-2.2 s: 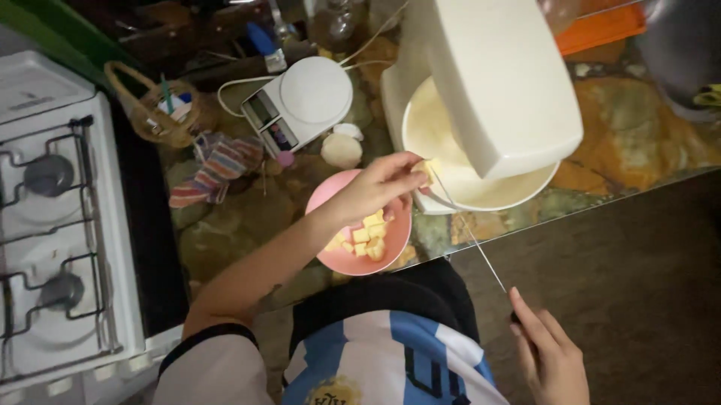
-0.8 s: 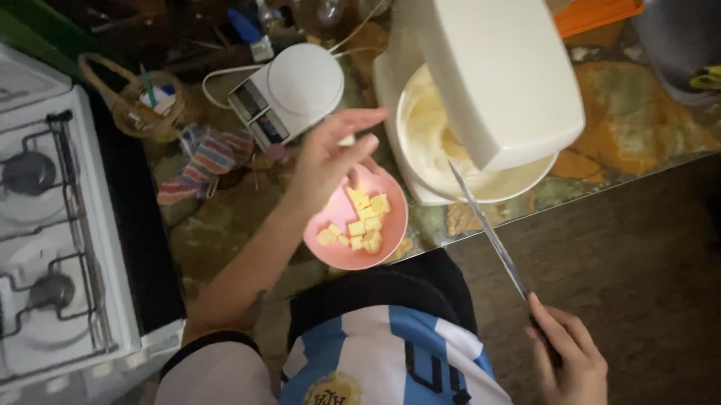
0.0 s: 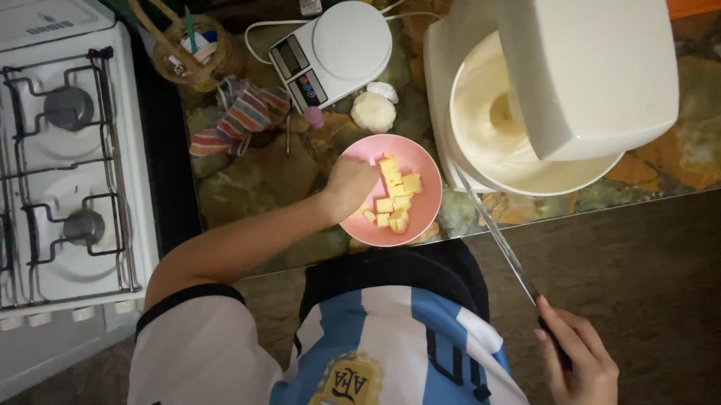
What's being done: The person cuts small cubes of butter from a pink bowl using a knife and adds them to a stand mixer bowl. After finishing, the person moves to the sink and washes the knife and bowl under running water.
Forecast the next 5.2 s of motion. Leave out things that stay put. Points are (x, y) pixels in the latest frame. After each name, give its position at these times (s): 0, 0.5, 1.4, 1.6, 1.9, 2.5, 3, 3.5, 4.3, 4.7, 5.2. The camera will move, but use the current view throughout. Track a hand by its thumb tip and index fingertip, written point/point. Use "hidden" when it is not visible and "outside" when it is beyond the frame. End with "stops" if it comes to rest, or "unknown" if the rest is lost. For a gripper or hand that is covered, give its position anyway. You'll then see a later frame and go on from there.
long kitchen knife with black handle: (514, 266) (533, 281) (522, 269) (529, 273) (532, 273) (523, 271) (524, 275) (527, 280) (520, 273) (527, 278) (516, 272)
yellow butter cube: hidden hidden (371, 186) (421, 180) (464, 125) hidden hidden hidden hidden hidden hidden
yellow butter cube: (363, 205) (363, 205) (363, 205) (363, 205) (363, 205) (362, 209) (384, 173) hidden hidden hidden hidden
small butter sliver: (370, 216) (370, 216) (370, 216) (370, 216) (370, 216) (370, 216) (370, 216) (370, 216) (381, 167) hidden hidden
left hand: (363, 175)/(366, 183) (466, 139)/(462, 118) (380, 208)/(376, 200) (431, 162)/(439, 169) (458, 103)/(469, 103) (364, 198)/(359, 209) (383, 184)/(380, 172) (403, 154)/(389, 156) (386, 171)/(385, 159) (461, 130)/(447, 121) (394, 229)/(375, 209)
right hand: (542, 331)/(541, 304) (557, 344)/(561, 320) (550, 336)/(550, 309) (554, 336)/(556, 312) (558, 341)/(558, 314) (550, 336)/(551, 311) (551, 342)/(553, 316) (554, 345)/(555, 321) (550, 338)/(551, 315) (554, 344)/(555, 320) (546, 335)/(546, 310)

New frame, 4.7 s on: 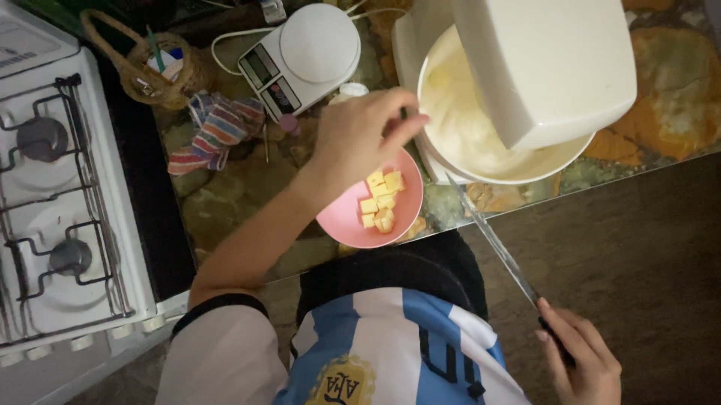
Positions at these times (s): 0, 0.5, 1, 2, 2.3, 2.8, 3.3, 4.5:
long kitchen knife with black handle: (510, 266) (500, 260) (497, 259) (496, 261) (495, 259) (503, 242) (483, 201) (486, 195)
yellow butter cube: (368, 206) (368, 206) (368, 206) (368, 206) (377, 212) (393, 176) (446, 129) (462, 130)
left hand: (427, 124)/(413, 115) (378, 227)/(358, 208) (368, 227)/(361, 198) (377, 222)/(358, 190) (390, 222)/(370, 224) (386, 182)/(400, 163) (445, 141)/(451, 116) (458, 141)/(464, 118)
right hand: (542, 329)/(540, 305) (533, 320)/(532, 296) (532, 317)/(528, 291) (532, 319)/(527, 293) (530, 316)/(525, 291) (535, 317)/(529, 283) (517, 284)/(508, 241) (517, 274)/(513, 233)

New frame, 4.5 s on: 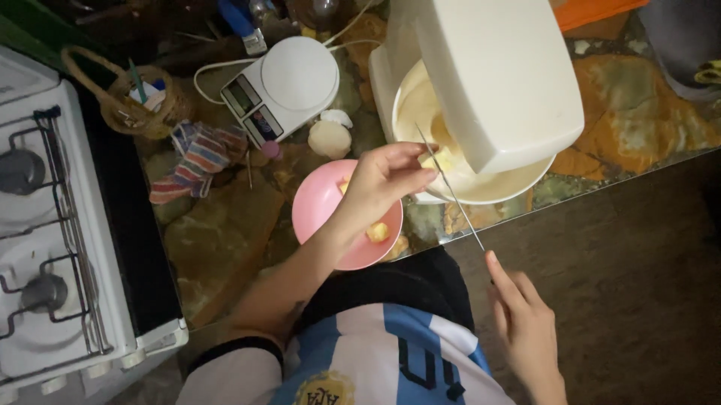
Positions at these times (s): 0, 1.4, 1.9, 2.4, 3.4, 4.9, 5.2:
long kitchen knife with black handle: (464, 217) (485, 261) (481, 261) (491, 270) (489, 268) (460, 225) (464, 225)
yellow butter cube: (354, 238) (354, 238) (352, 226) (407, 165) hidden hidden hidden
yellow butter chunk: (377, 232) (377, 232) (377, 232) (377, 232) (376, 234) (436, 167) (438, 166)
left hand: (434, 170)/(438, 147) (350, 231)/(342, 211) (358, 231)/(346, 229) (407, 173)/(407, 159) (370, 225)/(379, 224) (423, 170)/(435, 150) (424, 171)/(434, 150)
right hand: (498, 292)/(491, 253) (519, 326)/(513, 298) (516, 323)/(508, 295) (524, 336)/(520, 306) (522, 335)/(519, 305) (492, 306)/(487, 270) (495, 302)/(489, 267)

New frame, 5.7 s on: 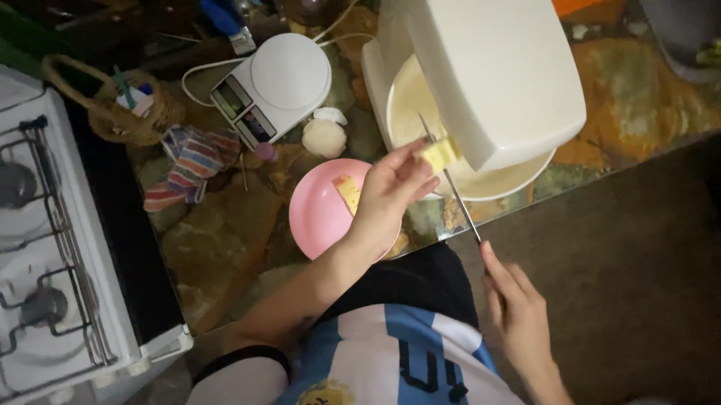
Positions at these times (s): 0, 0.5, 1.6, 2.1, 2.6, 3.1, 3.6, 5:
long kitchen knife with black handle: (461, 205) (452, 213) (493, 255) (469, 239) (470, 236) (470, 233) (473, 228) (469, 223)
yellow butter chunk: (437, 155) (418, 156) (385, 169) (430, 170) stops
left hand: (426, 168)/(428, 142) (409, 171)/(413, 155) (391, 188)/(397, 156) (411, 165)/(429, 153) (415, 164)/(432, 154) (416, 168)/(430, 153) (425, 165)/(438, 149) (427, 167)/(441, 149)
right hand: (488, 284)/(484, 248) (494, 288)/(481, 250) (537, 326)/(531, 296) (508, 316)/(500, 283) (514, 315)/(503, 283) (520, 312)/(504, 278) (515, 308)/(504, 274) (508, 298)/(498, 265)

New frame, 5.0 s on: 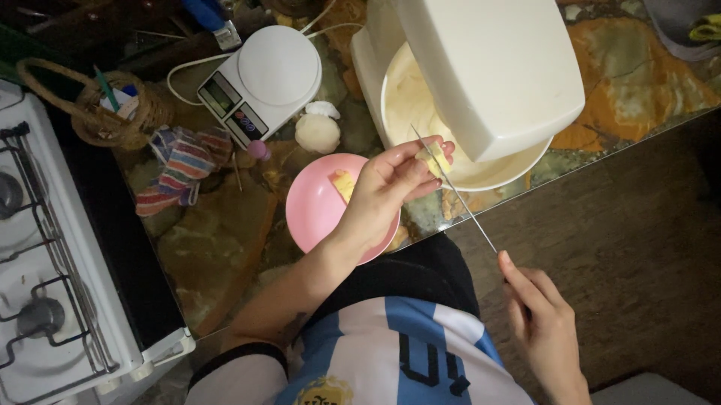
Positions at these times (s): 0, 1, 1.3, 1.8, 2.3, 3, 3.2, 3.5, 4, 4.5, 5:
long kitchen knife with black handle: (471, 215) (478, 225) (477, 224) (488, 230) (493, 245) (479, 254) (477, 252) (474, 252) (448, 242) (464, 226) (471, 220)
yellow butter chunk: (435, 159) (445, 172) (439, 172) (443, 169) hidden hidden hidden hidden hidden hidden hidden
yellow butter chunk: hidden hidden (377, 195) (377, 195) (377, 195) (375, 192) (376, 193) (375, 191) (380, 188) (414, 164) (422, 158)
left hand: (427, 160)/(441, 141) (403, 145)/(396, 98) (429, 175)/(383, 106) (465, 169)/(413, 108) (415, 116)/(356, 54) (376, 201)/(366, 187) (375, 200)/(368, 189) (383, 204)/(377, 186) (371, 201)/(384, 174) (414, 177)/(424, 144) (425, 172)/(437, 140)
right hand: (511, 290)/(501, 257) (517, 303)/(511, 268) (519, 298)/(512, 266) (529, 295)/(520, 270) (537, 319)/(528, 293) (524, 320)/(519, 295) (523, 318)/(518, 292) (519, 314)/(513, 288) (493, 301)/(482, 270) (519, 305)/(497, 266) (510, 294)/(501, 257)

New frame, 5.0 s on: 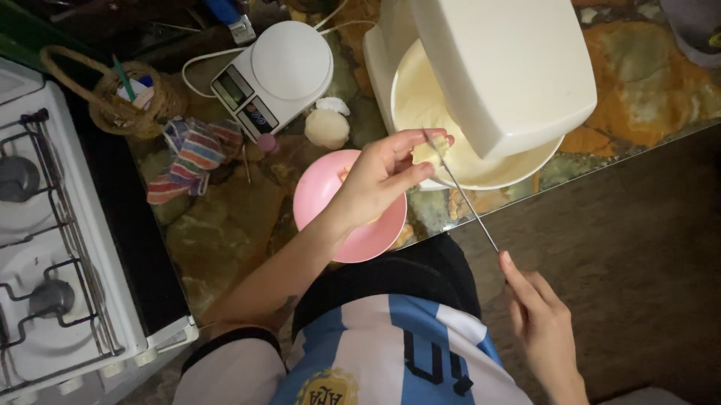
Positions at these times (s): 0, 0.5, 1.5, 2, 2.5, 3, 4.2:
long kitchen knife with black handle: (477, 218) (474, 211) (480, 239) (526, 284) (467, 224) (461, 212) (465, 204)
yellow butter chunk: (429, 152) (425, 146) (368, 154) (365, 154) (409, 153) (431, 159) (443, 151)
left hand: (432, 167)/(445, 135) (428, 161)/(442, 132) (369, 161)/(384, 135) (366, 161)/(380, 132) (390, 151)/(418, 132) (413, 152)/(443, 139) (446, 166)/(455, 139)
right hand: (513, 294)/(505, 256) (511, 284)/(502, 251) (524, 301)/(508, 264) (588, 356)/(570, 312) (517, 307)/(505, 270) (507, 293)/(494, 256) (505, 284)/(495, 245)

